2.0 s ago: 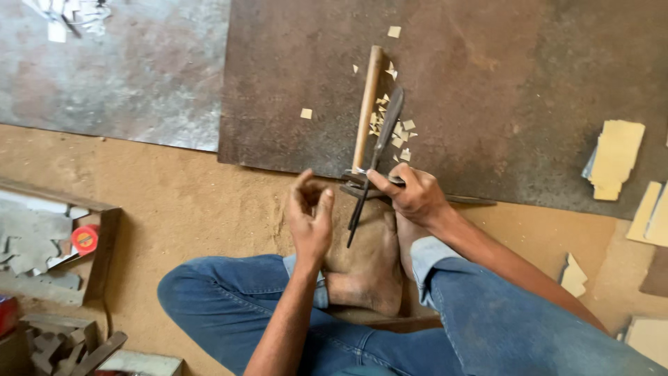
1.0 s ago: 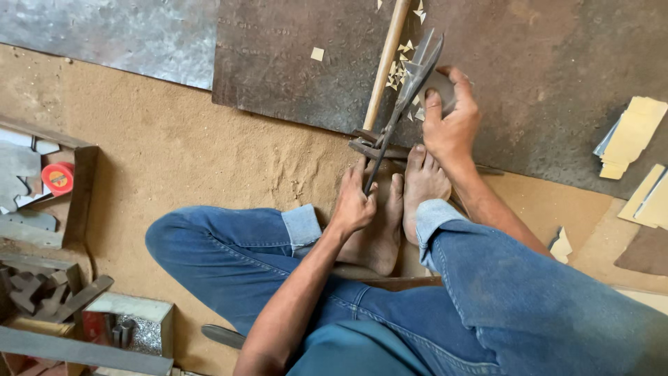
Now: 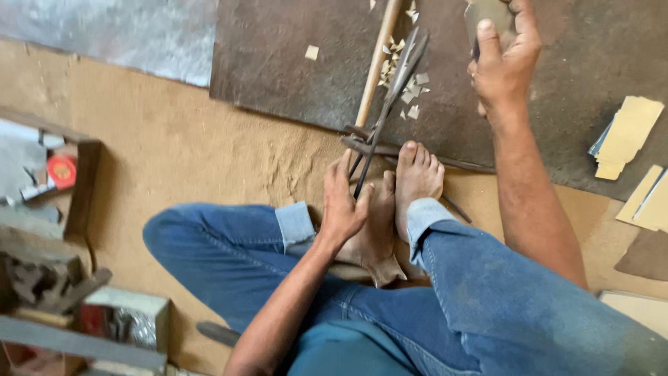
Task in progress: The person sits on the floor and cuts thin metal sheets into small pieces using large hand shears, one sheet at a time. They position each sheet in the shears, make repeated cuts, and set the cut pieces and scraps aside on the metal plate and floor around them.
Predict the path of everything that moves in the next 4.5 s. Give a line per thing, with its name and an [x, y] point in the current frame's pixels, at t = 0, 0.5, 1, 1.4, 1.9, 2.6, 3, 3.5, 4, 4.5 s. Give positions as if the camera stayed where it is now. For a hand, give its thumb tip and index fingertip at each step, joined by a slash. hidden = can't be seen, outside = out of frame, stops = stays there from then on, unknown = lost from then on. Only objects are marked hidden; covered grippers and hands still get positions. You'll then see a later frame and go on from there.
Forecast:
notched triangular metal piece: [488, 21] [435, 165] [352, 143] [361, 149] [357, 145] [358, 144] [360, 143] [368, 136] [403, 126] [410, 118]
left hand: [368, 187]/[346, 152] [423, 148]/[431, 102] [339, 145]/[330, 116] [344, 153]/[336, 125] [340, 145]/[333, 119] [342, 145]/[335, 121] [344, 145]/[337, 120] [349, 144]/[339, 115] [388, 128]/[384, 92] [380, 141]/[385, 117]
right hand: [474, 32]/[483, 10] [448, 158]/[419, 131] [401, 159]/[405, 147] [399, 160]/[398, 150] [399, 145]/[406, 139] [402, 137]/[405, 139] [399, 140]/[405, 134] [425, 141]/[429, 128] [411, 138]/[399, 128] [418, 128]/[407, 125]

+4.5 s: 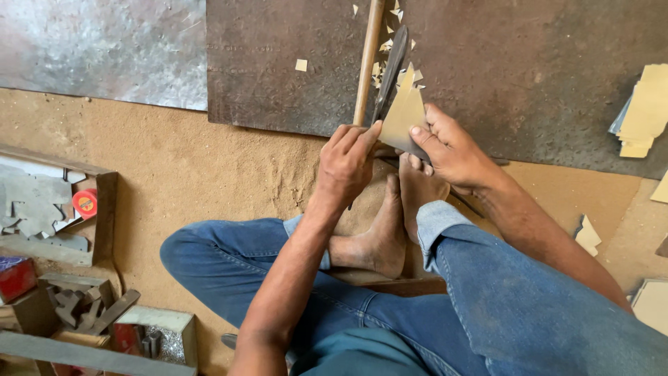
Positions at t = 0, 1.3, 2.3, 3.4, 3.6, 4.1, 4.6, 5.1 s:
large iron hand shears: [380, 102] [369, 108] [385, 101] [395, 109] [395, 101] [372, 100] [381, 100] [388, 98]
notched triangular metal piece: [405, 117] [389, 103] [454, 4] [415, 44] [416, 35] [390, 128] [434, 58] [414, 43]
left hand: [377, 144]/[379, 120] [364, 143]/[360, 124] [366, 184]/[368, 176] [370, 183]/[366, 168] [372, 178]/[361, 156] [373, 112]/[379, 113] [386, 139]/[367, 109] [370, 187]/[361, 166]
right hand: [414, 127]/[403, 125] [395, 114]/[398, 87] [451, 18]/[453, 5] [424, 60]/[425, 43] [429, 56]/[430, 36] [403, 121]/[394, 116] [438, 79]/[441, 61] [421, 58]/[417, 37]

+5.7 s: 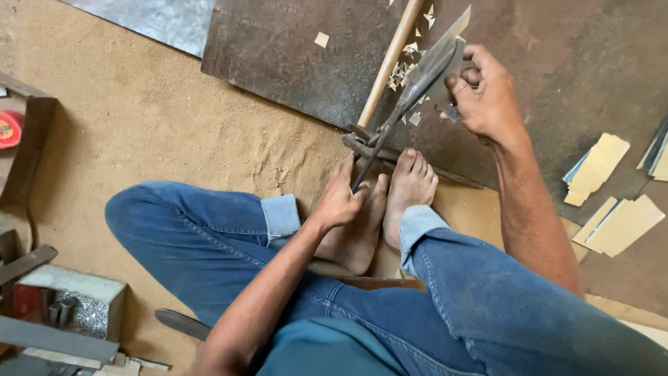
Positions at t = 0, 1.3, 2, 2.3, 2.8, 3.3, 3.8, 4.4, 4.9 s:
large iron hand shears: [399, 111] [425, 102] [396, 121] stops
notched triangular metal piece: [444, 59] [505, 59] [523, 142] [491, 158] [532, 222] [512, 263] [511, 272] stops
stack of small gold metal sheets: [595, 168] [595, 168] [595, 168] [595, 168] [595, 168] [595, 168] [595, 168] [583, 161] [522, 144]
left hand: [363, 190]/[347, 153] [413, 134]/[411, 91] [420, 137]/[422, 97] [434, 170]/[434, 164] [433, 186]/[427, 186] [397, 180]/[398, 171] [372, 182]/[376, 172] [376, 183]/[378, 171] [387, 194]/[389, 180]
right hand: [448, 82]/[449, 60] [488, 73]/[485, 57] [489, 152]/[488, 137] [461, 161]/[468, 158] [475, 210]/[500, 180] [477, 258]/[508, 256] [515, 228]/[558, 230] [550, 154]/[579, 153] [475, 150]/[522, 130]

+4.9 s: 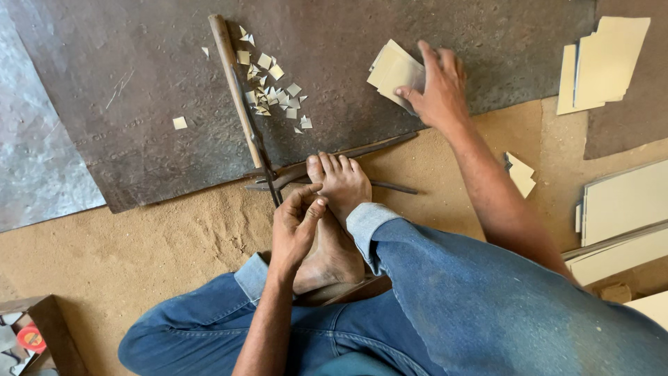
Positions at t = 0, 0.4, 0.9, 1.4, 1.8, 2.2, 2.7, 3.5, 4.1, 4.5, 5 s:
large iron hand shears: [259, 148] [259, 148] [259, 148] [259, 148] [259, 148] [259, 148] [259, 148] [266, 132] [281, 138] [289, 135] [297, 134]
rectangular metal sheet: hidden hidden [408, 82] [412, 94] [415, 95] [418, 89] [407, 97] [317, 43] [270, 66] [276, 70] [272, 76]
left hand: [322, 202]/[321, 186] [364, 145]/[351, 112] [399, 98]/[390, 61] [394, 95]/[388, 69] [394, 96]/[391, 73] [392, 88]/[398, 76] [379, 106]/[374, 110] [291, 191]/[271, 187] [303, 205]/[280, 187] [309, 206]/[283, 186] [308, 206]/[297, 185]
right hand: [398, 94]/[427, 43] [410, 106]/[445, 66] [412, 116]/[433, 95] [414, 114]/[448, 82] [419, 110]/[443, 85] [437, 98]/[444, 88] [431, 96]/[443, 58] [327, 49]/[321, 39] [279, 53]/[265, 35] [287, 57]/[285, 53] [276, 59]/[271, 47]

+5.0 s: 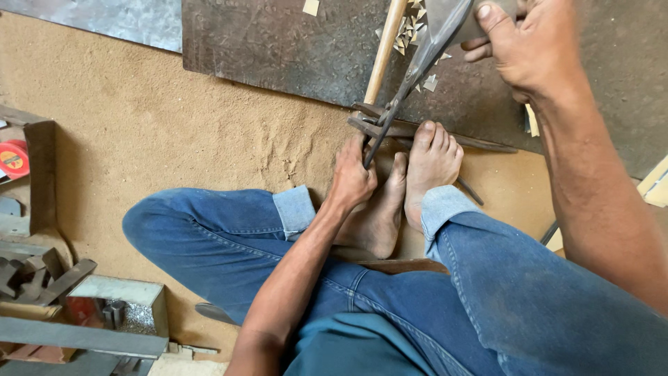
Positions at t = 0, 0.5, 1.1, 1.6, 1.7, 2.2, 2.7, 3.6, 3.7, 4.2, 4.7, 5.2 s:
rectangular metal sheet: [459, 19] [460, 16] [467, 13] [472, 25] [472, 22] [476, 36] [467, 40] [459, 49] [456, 56] [452, 55] [464, 48] [458, 49]
left hand: [366, 164]/[365, 138] [379, 162]/[362, 130] [375, 160]/[366, 132] [373, 161]/[369, 135] [378, 164]/[366, 133] [379, 160]/[373, 143] [384, 169]/[366, 130] [382, 173]/[363, 133] [383, 177]/[361, 134] [382, 174]/[361, 132] [380, 170]/[362, 131] [382, 178]/[361, 133]
right hand: [484, 4]/outside [448, 46]/[465, 22] [453, 47]/outside [454, 55]/outside [459, 60]/outside [450, 67]/[521, 20] [445, 70]/[523, 22] [446, 82]/[502, 17] [444, 90]/[496, 38] [447, 81]/[474, 33] [459, 58]/[472, 33] [456, 63]/[452, 68]

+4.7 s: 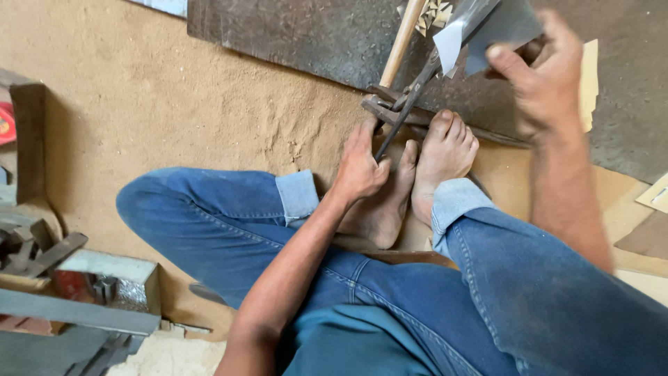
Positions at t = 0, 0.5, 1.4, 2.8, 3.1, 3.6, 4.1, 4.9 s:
large iron hand shears: [424, 77] [419, 83] [416, 84] [418, 83] [418, 78] [417, 83] [415, 90] [416, 83]
rectangular metal sheet: [495, 31] [484, 34] [477, 42] [475, 34] [478, 32] [461, 37] [458, 39] [452, 42]
right hand: [489, 42]/[505, 16] [481, 49]/[474, 54] [486, 31]/[476, 37] [492, 24]/[490, 44] [496, 21]/[493, 42] [493, 27]/[494, 45] [477, 47]/[482, 60] [477, 44]/[486, 54]

